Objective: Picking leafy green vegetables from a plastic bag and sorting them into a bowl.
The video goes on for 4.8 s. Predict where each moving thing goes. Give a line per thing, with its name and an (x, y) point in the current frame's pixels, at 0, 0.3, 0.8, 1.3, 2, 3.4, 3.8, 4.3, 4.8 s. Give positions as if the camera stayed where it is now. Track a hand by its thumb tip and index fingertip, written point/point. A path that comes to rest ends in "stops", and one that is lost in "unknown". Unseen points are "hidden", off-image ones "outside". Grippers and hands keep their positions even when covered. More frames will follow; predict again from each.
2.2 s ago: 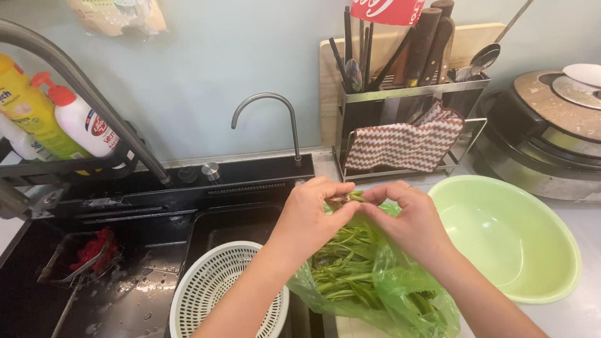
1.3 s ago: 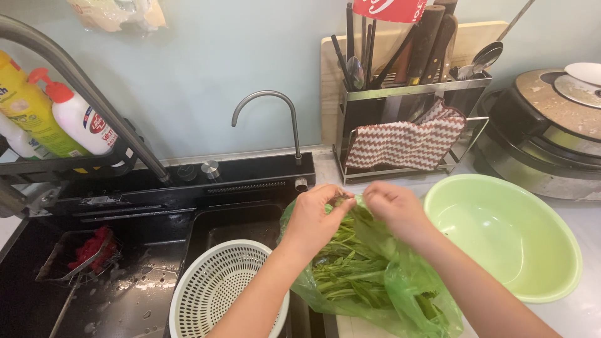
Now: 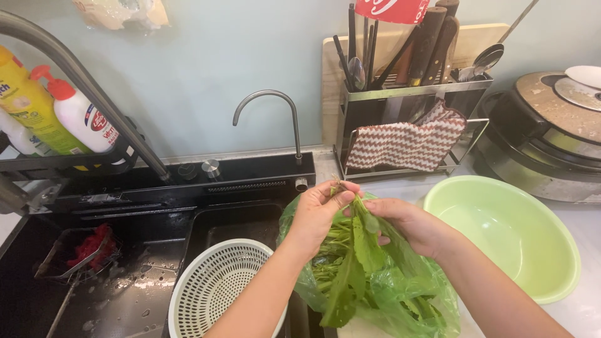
leafy green sprig: (364, 249) (377, 248) (378, 243) (392, 229) (449, 195) (494, 249) stops
left hand: (355, 191)/(358, 185) (358, 195)/(354, 185) (352, 193)/(350, 194) (348, 188)/(345, 189) (331, 181)/(331, 177) (322, 258)/(326, 251) (330, 244)/(330, 232) (337, 230)/(333, 232) (353, 212)/(353, 211)
right hand: (363, 200)/(355, 219) (364, 206)/(361, 212) (364, 205)/(353, 215) (363, 194)/(350, 204) (451, 139)/(430, 143) (375, 263)/(368, 246) (387, 251)/(372, 231) (384, 242)/(377, 231) (364, 226)/(356, 215)

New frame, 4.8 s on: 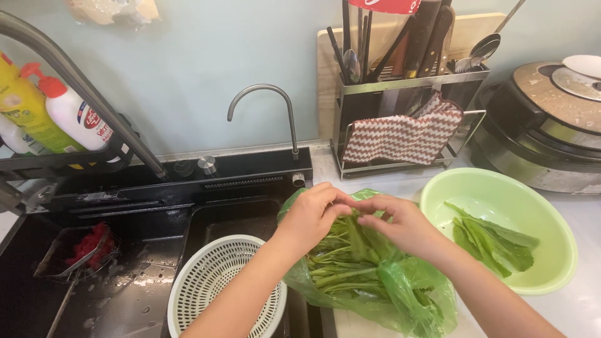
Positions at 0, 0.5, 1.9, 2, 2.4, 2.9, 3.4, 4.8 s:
leafy green sprig: (364, 238) (363, 239) (380, 221) (378, 221) (376, 227) (378, 233) (388, 237) (388, 212)
left hand: (350, 206)/(350, 206) (345, 211)/(343, 209) (367, 180)/(366, 178) (366, 181)/(366, 178) (365, 187)/(365, 182) (367, 183)/(365, 180) (363, 192)/(365, 184) (357, 185)/(359, 179)
right hand: (362, 220)/(353, 209) (362, 210)/(356, 226) (380, 186)/(371, 186) (379, 186)/(372, 187) (374, 196)/(374, 191) (366, 201)/(360, 195) (371, 201)/(360, 202) (374, 190)/(362, 195)

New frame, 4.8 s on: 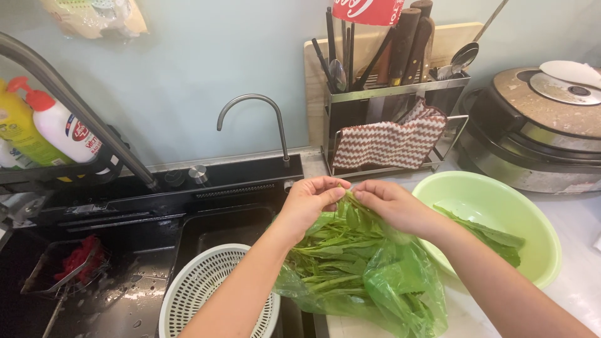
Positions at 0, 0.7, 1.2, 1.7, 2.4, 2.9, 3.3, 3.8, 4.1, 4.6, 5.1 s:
leafy green sprig: (371, 218) (391, 229) (445, 214) (484, 238) stops
left hand: (345, 191)/(346, 185) (342, 193)/(341, 185) (341, 200)/(342, 191) (308, 219)/(311, 214) (320, 232)/(322, 234) (346, 197)/(344, 191) (338, 183)/(336, 177) (335, 187)/(334, 187) (339, 190)/(337, 187) (335, 194)/(333, 189) (334, 193)/(335, 191)
right hand: (361, 195)/(350, 201) (363, 191)/(355, 197) (413, 170)/(407, 166) (366, 220)/(365, 221) (368, 213)/(362, 206) (352, 213)/(347, 208) (351, 188)/(343, 191) (345, 196)/(337, 198) (341, 200)/(337, 197) (345, 204)/(337, 210) (349, 201)/(341, 200)

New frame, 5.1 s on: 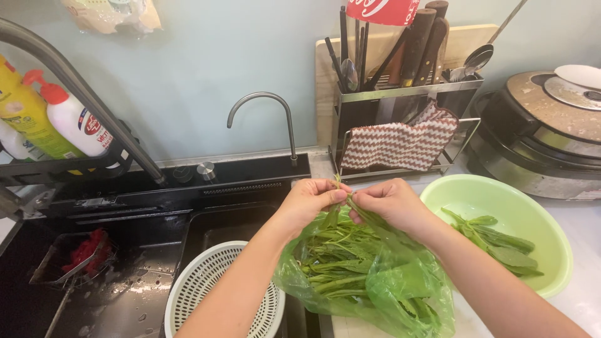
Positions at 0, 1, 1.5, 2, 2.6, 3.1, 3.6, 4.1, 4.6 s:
leafy green sprig: (380, 228) (440, 210) (500, 242) stops
leafy green sprig: hidden hidden hidden hidden (365, 239) (397, 209) (394, 211) (398, 224) (416, 229)
left hand: (344, 193)/(345, 191) (341, 192)/(341, 189) (312, 255)/(318, 253) (307, 266)/(310, 255) (355, 205)/(350, 209) (349, 220)/(347, 214) (359, 200)/(358, 186) (363, 190)/(365, 184) (362, 188)/(361, 191)
right hand: (359, 202)/(351, 201) (426, 160)/(424, 161) (439, 206)/(440, 192) (344, 251)/(336, 248) (371, 215)/(363, 210) (384, 185)/(378, 181) (379, 183)/(374, 183) (370, 187)/(363, 206) (369, 200)/(365, 216)

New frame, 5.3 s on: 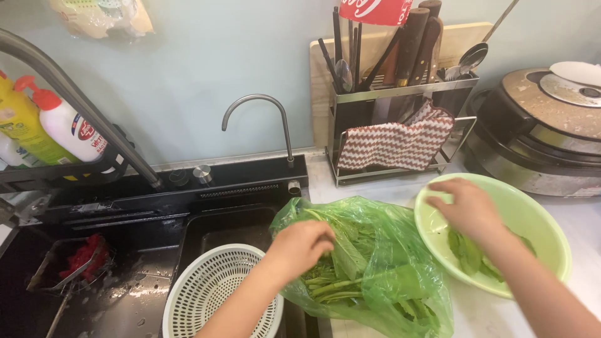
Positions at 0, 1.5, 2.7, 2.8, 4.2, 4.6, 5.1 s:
leafy green sprig: (347, 253) (367, 246) (384, 242) (385, 238) (498, 251) stops
leafy green sprig: hidden hidden hidden hidden (344, 257) (348, 239) (341, 235)
left hand: (330, 244)/(331, 241) (340, 187)/(337, 185) (343, 191)/(336, 195) (344, 180)/(341, 187) (301, 264)/(318, 259) (339, 216)/(343, 216) (322, 200)/(323, 203)
right hand: (431, 200)/(431, 188) (353, 196)/(347, 197) (349, 202)/(342, 209) (355, 191)/(348, 195) (366, 256)/(363, 258) (357, 253)/(354, 230) (364, 244)/(361, 222)

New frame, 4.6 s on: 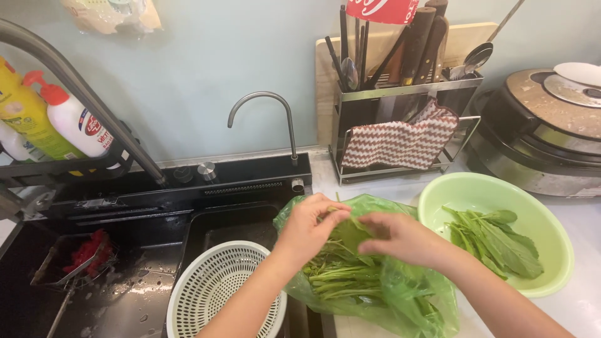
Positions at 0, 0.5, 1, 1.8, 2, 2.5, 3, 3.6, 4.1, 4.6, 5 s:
leafy green sprig: (355, 233) (349, 228) (326, 205) (377, 214) (399, 202) (413, 216) (499, 197) (497, 236) stops
leafy green sprig: hidden hidden hidden hidden hidden hidden hidden hidden (357, 252) (387, 240) (407, 243)
leafy green sprig: hidden hidden hidden hidden hidden hidden hidden hidden hidden (352, 259) (361, 225)
left hand: (345, 211)/(349, 211) (328, 195)/(329, 198) (305, 182)/(312, 181) (357, 211)/(353, 185) (361, 221)/(359, 201) (379, 229)/(380, 225) (304, 259)/(309, 262) (296, 267)/(305, 256) (329, 252)/(333, 233) (325, 254)/(334, 252) (316, 178)/(312, 185)
right hand: (362, 248)/(358, 225) (370, 238)/(366, 218) (390, 183)/(376, 200) (359, 189)/(358, 197) (391, 167)/(385, 179) (398, 186)/(388, 192) (467, 176)/(493, 182) (331, 276)/(333, 270) (346, 231)/(342, 236) (372, 204)/(362, 213) (392, 210)/(381, 212)

